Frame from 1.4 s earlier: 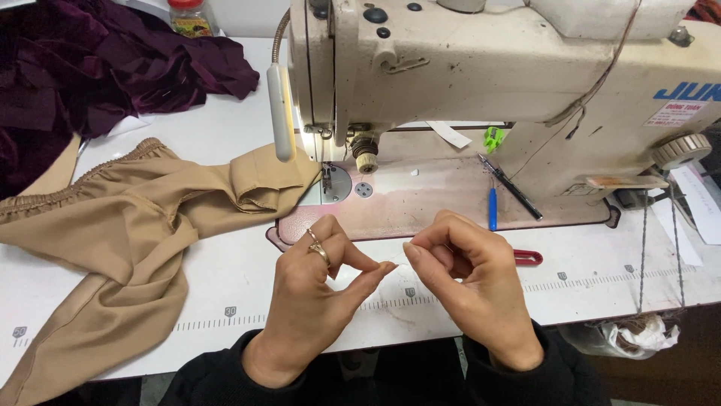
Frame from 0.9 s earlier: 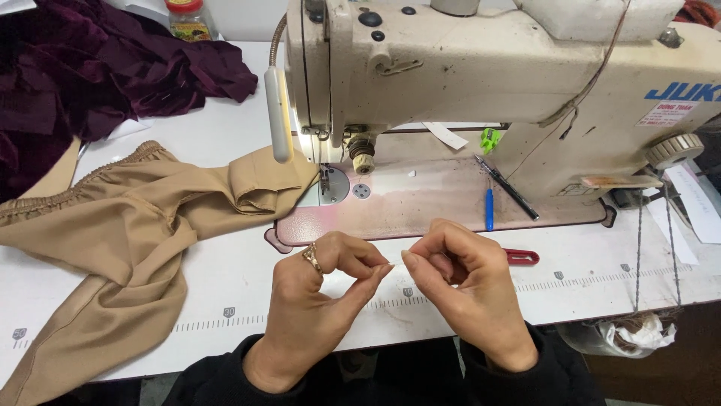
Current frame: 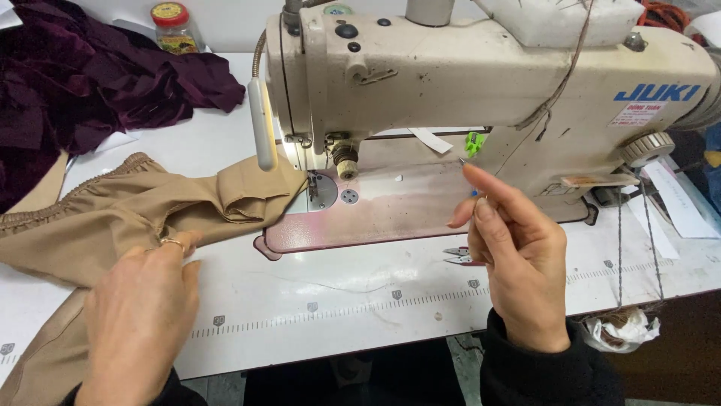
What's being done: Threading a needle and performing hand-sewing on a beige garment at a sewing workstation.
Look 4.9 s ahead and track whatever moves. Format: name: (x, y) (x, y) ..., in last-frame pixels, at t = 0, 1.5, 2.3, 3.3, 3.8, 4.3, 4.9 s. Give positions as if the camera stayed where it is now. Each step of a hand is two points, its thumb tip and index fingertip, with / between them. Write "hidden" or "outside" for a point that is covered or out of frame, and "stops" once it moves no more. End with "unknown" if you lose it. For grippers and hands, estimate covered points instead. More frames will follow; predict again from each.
beige trousers: (141, 231) (126, 240) (164, 267) (215, 268) (196, 257) (211, 227) (235, 204)
hand-sewing needle with thread: (480, 196) hidden hidden (378, 214) (358, 207) (359, 204) (378, 196)
left hand: (203, 264)/(204, 237) (118, 188)/(123, 206) (271, 326)/(269, 280) (303, 270)/(297, 239) (237, 276)/(254, 231) (327, 217)/(322, 213) (327, 227)/(323, 230)
right hand: (479, 207)/(475, 165) (442, 230)/(422, 214) (364, 326)/(354, 288) (384, 216)/(377, 222) (356, 241)/(358, 211) (361, 233)/(354, 203) (369, 198)/(355, 199)

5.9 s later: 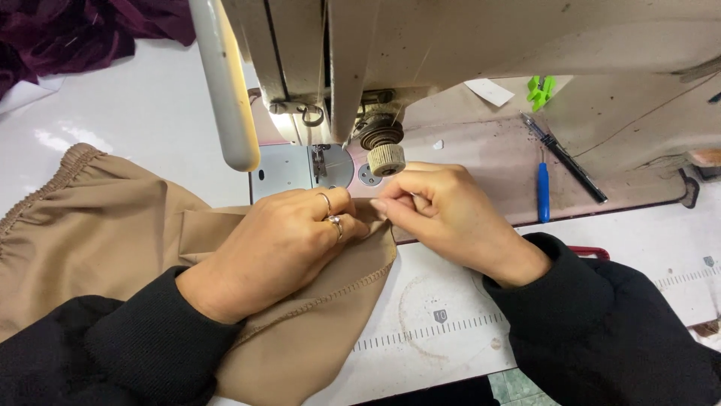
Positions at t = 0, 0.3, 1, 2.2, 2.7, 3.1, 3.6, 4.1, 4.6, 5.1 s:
beige trousers: (180, 257) (186, 255) (188, 257) (183, 262) (169, 266) (166, 271) (162, 279) (170, 266) (174, 261) (178, 260)
hand-sewing needle with thread: (410, 197) (422, 186) hidden (419, 211) (422, 210) (427, 209) (421, 208) (422, 204) hidden hidden
left hand: (356, 226)/(360, 227) (337, 233)/(339, 235) (354, 224)/(341, 225) (357, 238)/(347, 243) (335, 231)/(328, 232) (338, 239)/(336, 243) (339, 235)/(344, 245) (334, 227)/(323, 235) (331, 231)/(318, 229) (328, 233)/(317, 227)
right hand: (381, 204)/(390, 216) (392, 188)/(398, 203) (392, 248)/(377, 227) (384, 226)/(375, 230) (385, 230)/(389, 241) (385, 229)/(389, 240) (388, 227)/(396, 240) (384, 220)/(406, 236) (382, 225)/(400, 232) (382, 232)/(397, 235)

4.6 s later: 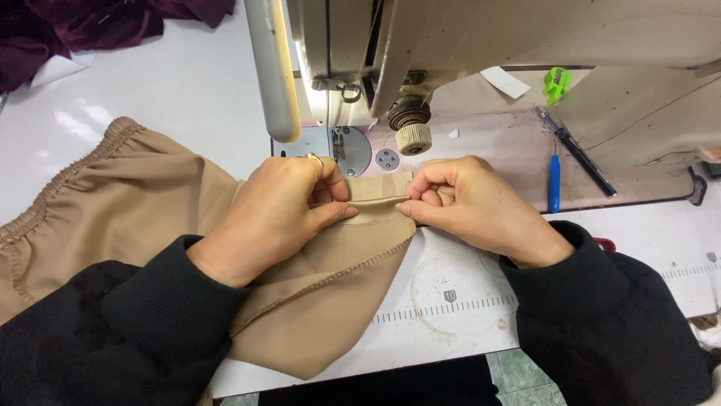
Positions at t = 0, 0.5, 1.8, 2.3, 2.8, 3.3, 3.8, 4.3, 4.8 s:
left hand: (349, 211)/(337, 208) (347, 212)/(336, 206) (368, 224)/(394, 207) (379, 226)/(393, 214) (376, 228)/(401, 210) (371, 226)/(390, 207) (374, 228)/(402, 212) (346, 214)/(347, 202) (349, 220)/(336, 216)

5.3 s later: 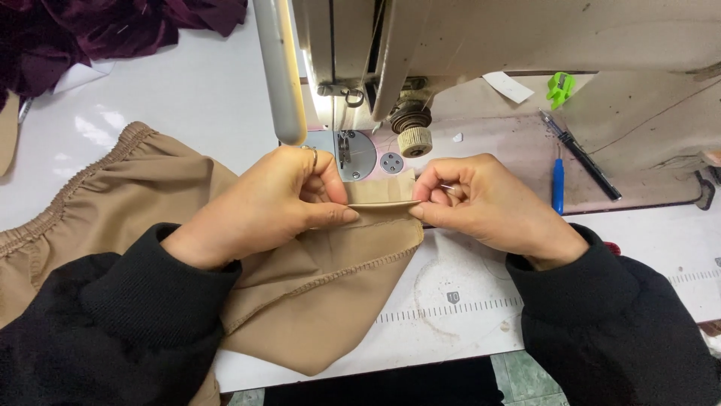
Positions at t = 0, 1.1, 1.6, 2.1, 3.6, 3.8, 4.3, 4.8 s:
beige trousers: (212, 242) (214, 237) (216, 226) (215, 221) (213, 229) (210, 230) stops
hand-sewing needle with thread: (445, 187) (445, 186) (441, 186) (431, 185) (426, 195) (419, 192) (414, 194) (404, 194)
left hand: (359, 218)/(336, 211) (364, 214)/(364, 207) (398, 215)/(375, 233) (396, 204)/(351, 226) (396, 193)/(350, 221) (396, 189)/(327, 208) (396, 197)/(378, 225) (391, 194)/(370, 221)
right hand: (410, 211)/(421, 214) (408, 211)/(419, 213) (402, 214)/(421, 214) (409, 200)/(394, 204) (408, 209)/(417, 219) stops

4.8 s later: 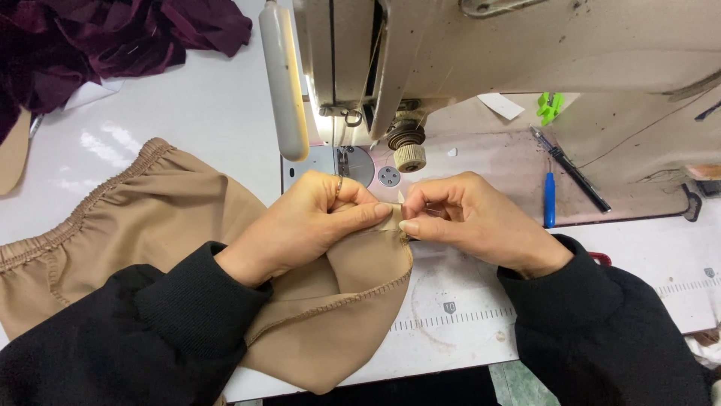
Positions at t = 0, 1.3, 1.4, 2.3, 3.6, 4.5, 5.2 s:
hand-sewing needle with thread: (401, 208) (401, 206) (399, 204) (439, 177) (402, 221) (392, 221) (394, 220)
left hand: (388, 208)/(368, 233) (393, 215)/(372, 235) (392, 213)/(374, 233) (378, 218)/(371, 223) (385, 222)/(364, 236) (383, 232)/(378, 236) (369, 227)/(371, 232)
right hand: (401, 226)/(412, 235) (399, 225)/(402, 234) (399, 224)/(403, 233) (446, 181)/(414, 180) (416, 221)/(435, 228) (398, 223)/(421, 229) (399, 224)/(410, 229)

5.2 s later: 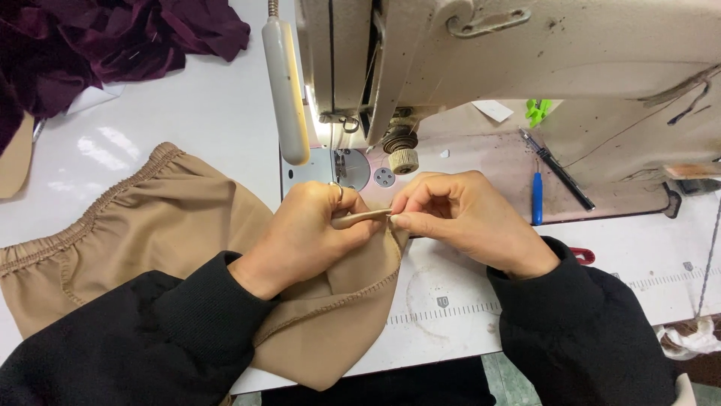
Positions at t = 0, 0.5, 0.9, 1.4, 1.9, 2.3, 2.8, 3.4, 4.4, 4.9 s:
left hand: (365, 226)/(367, 230) (379, 230)/(382, 233) (374, 219)/(376, 234) (364, 217)/(362, 235) (362, 217)/(361, 233) (369, 226)/(366, 233) (381, 233)/(377, 236) (367, 217)/(366, 229) (357, 217)/(362, 219) (360, 220)/(358, 222)
right hand: (394, 223)/(405, 227) (394, 221)/(406, 230) (395, 218)/(409, 226) (400, 216)/(415, 223) (403, 214)/(418, 221) (405, 215)/(420, 220) (400, 227)/(414, 232) (407, 213)/(419, 218) stops

